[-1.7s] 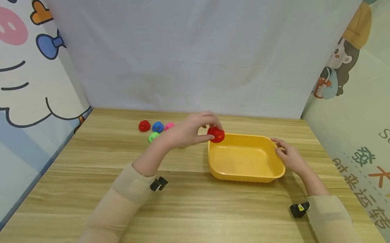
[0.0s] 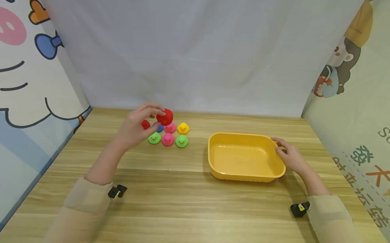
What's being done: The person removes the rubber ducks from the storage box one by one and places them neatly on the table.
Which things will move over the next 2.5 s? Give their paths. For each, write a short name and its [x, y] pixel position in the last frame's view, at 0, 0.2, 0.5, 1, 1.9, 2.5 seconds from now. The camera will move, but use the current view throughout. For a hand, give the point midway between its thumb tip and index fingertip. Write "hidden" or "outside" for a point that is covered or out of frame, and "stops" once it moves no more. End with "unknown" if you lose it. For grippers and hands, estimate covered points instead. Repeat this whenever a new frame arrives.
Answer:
red rubber duck: [165, 117] [160, 118] [154, 122] [147, 127] [139, 134] [140, 137]
left hand: [162, 120] [157, 121] [152, 125] [146, 128] [139, 133] [139, 135]

